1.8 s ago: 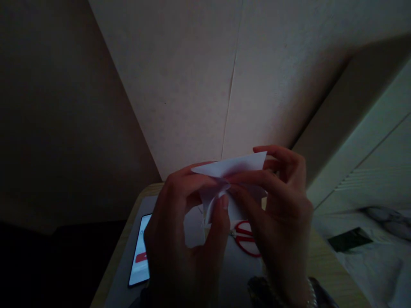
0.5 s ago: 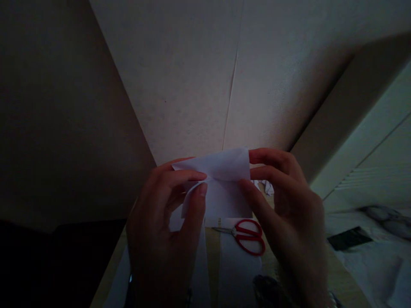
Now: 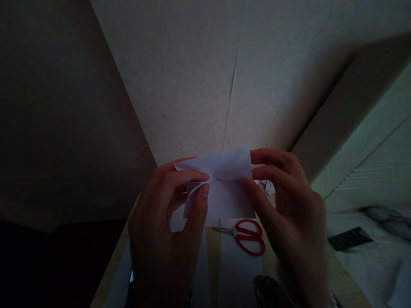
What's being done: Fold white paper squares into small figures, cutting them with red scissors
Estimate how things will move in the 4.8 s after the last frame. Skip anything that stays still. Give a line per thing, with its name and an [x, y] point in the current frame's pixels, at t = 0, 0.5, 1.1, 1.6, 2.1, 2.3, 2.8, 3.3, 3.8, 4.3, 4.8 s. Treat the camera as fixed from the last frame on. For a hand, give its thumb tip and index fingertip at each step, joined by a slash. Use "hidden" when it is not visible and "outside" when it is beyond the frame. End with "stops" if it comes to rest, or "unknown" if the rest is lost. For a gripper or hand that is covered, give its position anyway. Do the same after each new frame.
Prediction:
right hand: [241, 177]/[239, 183] [243, 177]/[242, 186] [243, 175]/[246, 187] [239, 178]/[246, 186] [239, 185]/[241, 186] [240, 184]/[241, 186] [242, 178]/[241, 182] [244, 177]/[246, 181] [245, 178]/[246, 184] [243, 182]/[245, 186] [245, 184]/[242, 188]

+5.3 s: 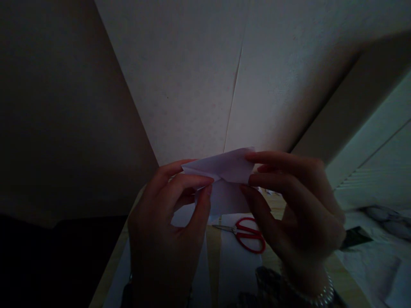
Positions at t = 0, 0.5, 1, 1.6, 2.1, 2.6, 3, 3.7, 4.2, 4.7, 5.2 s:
creased white paper sheet: [222, 180] [223, 182] [223, 183] [223, 182] [224, 182] [225, 182] [224, 181] [220, 190] [231, 193] [227, 187] [226, 184]
left hand: [208, 187]/[215, 189] [206, 188]/[213, 190] [204, 191]/[212, 191] [206, 187]/[214, 188] [207, 188]/[212, 190] [205, 187]/[212, 191] [212, 186]/[209, 175] [213, 187]/[211, 192] [222, 192]/[223, 184] [220, 187]/[219, 186] [219, 184]/[212, 189]
right hand: [246, 183]/[246, 191] [248, 182]/[247, 188] [247, 184]/[249, 189] [243, 182]/[239, 182] [241, 181]/[237, 179] [245, 175]/[242, 181] [246, 178]/[240, 183] [244, 183]/[253, 167] [239, 180]/[245, 168] [232, 187]/[240, 174] [230, 185]/[234, 183]

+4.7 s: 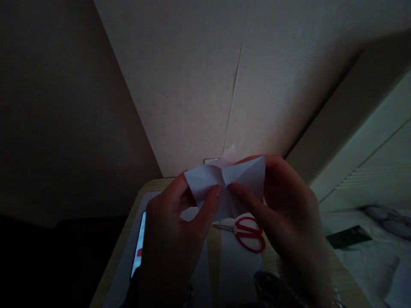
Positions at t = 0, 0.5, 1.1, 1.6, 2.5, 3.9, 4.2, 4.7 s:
creased white paper sheet: [225, 186] [225, 184] [223, 186] [227, 182] [212, 206] [216, 193] [216, 186] [218, 203]
left hand: [219, 186]/[218, 185] [218, 183]/[211, 188] [209, 178]/[217, 191] [210, 183]/[188, 147] unknown
right hand: [231, 186]/[238, 174] [229, 184]/[232, 182] [231, 184]/[231, 196] [248, 168]/[257, 141] [238, 176]/[237, 184] [240, 167]/[243, 180] [241, 167]/[243, 178] [236, 172]/[238, 178]

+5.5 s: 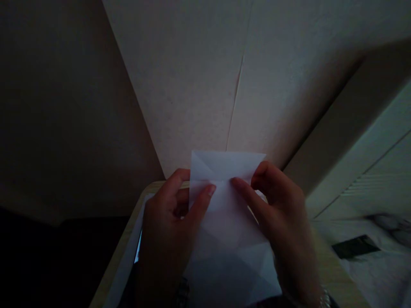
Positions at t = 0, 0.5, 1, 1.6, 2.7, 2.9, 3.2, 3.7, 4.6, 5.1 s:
creased white paper sheet: [228, 226] [223, 231] [227, 238] [226, 229] [235, 221] [236, 221] [236, 217] [231, 212] [229, 213] [226, 205]
left hand: [217, 184]/[209, 185] [210, 183]/[204, 178] [212, 185]/[209, 185] [207, 189]/[204, 203] [213, 190]/[216, 194] [211, 191]/[220, 193] [208, 194]/[221, 198] [207, 190]/[218, 198] [221, 194]/[218, 197] [213, 190]/[207, 174]
right hand: [232, 179]/[241, 186] [233, 186]/[236, 191] [235, 186]/[234, 200] [236, 176]/[233, 194] [234, 177]/[237, 181] [233, 178]/[237, 182] [233, 181]/[239, 186] [238, 182]/[240, 187] [244, 188]/[233, 180] [244, 184]/[241, 178]

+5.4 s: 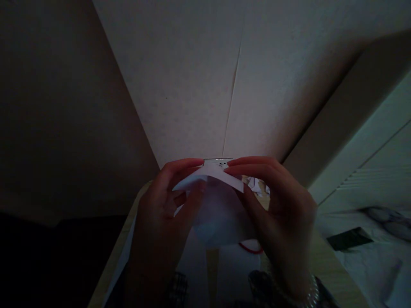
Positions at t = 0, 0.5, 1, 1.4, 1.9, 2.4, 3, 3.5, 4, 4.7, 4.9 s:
creased white paper sheet: [217, 202] [212, 192] [217, 192] [209, 188] [217, 193] [225, 200] [227, 202] [222, 200] stops
left hand: [201, 183]/[204, 169] [205, 191]/[203, 160] [213, 198]/[220, 164] [197, 196]/[209, 162] [213, 207]/[226, 168] [218, 186]/[228, 174] [215, 184]/[229, 182] [217, 185]/[231, 185] [225, 191]/[235, 186] [225, 193]/[226, 164] [223, 193]/[228, 179]
right hand: [235, 178]/[226, 177] [229, 188]/[220, 180] [228, 189]/[216, 177] [217, 195]/[211, 168] [222, 175]/[227, 177] [223, 178]/[227, 181] [225, 176]/[231, 187] [224, 179]/[227, 189] [224, 179]/[231, 189] [226, 178]/[231, 186] [226, 176]/[230, 184]

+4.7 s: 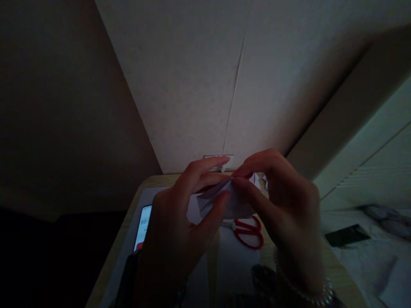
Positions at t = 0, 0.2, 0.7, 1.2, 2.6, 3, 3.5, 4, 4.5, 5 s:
creased white paper sheet: [228, 197] [228, 196] [233, 207] [232, 208] [225, 207] [223, 207] [223, 207] [226, 207] [230, 202] [226, 204]
left hand: [230, 192]/[231, 163] [227, 191]/[233, 177] [228, 194]/[239, 186] [228, 192]/[247, 184] [218, 181]/[226, 179] [216, 184]/[231, 185] [212, 184]/[222, 190] [216, 188]/[221, 191] [209, 189]/[216, 190] [210, 187]/[222, 189]
right hand: [231, 176]/[236, 185] [231, 174]/[236, 182] [239, 172]/[245, 185] [243, 174]/[247, 185] [226, 183]/[231, 187] [225, 182]/[229, 189] [225, 180]/[230, 185] [225, 184]/[231, 194] [235, 183]/[241, 189] [228, 182]/[233, 183]

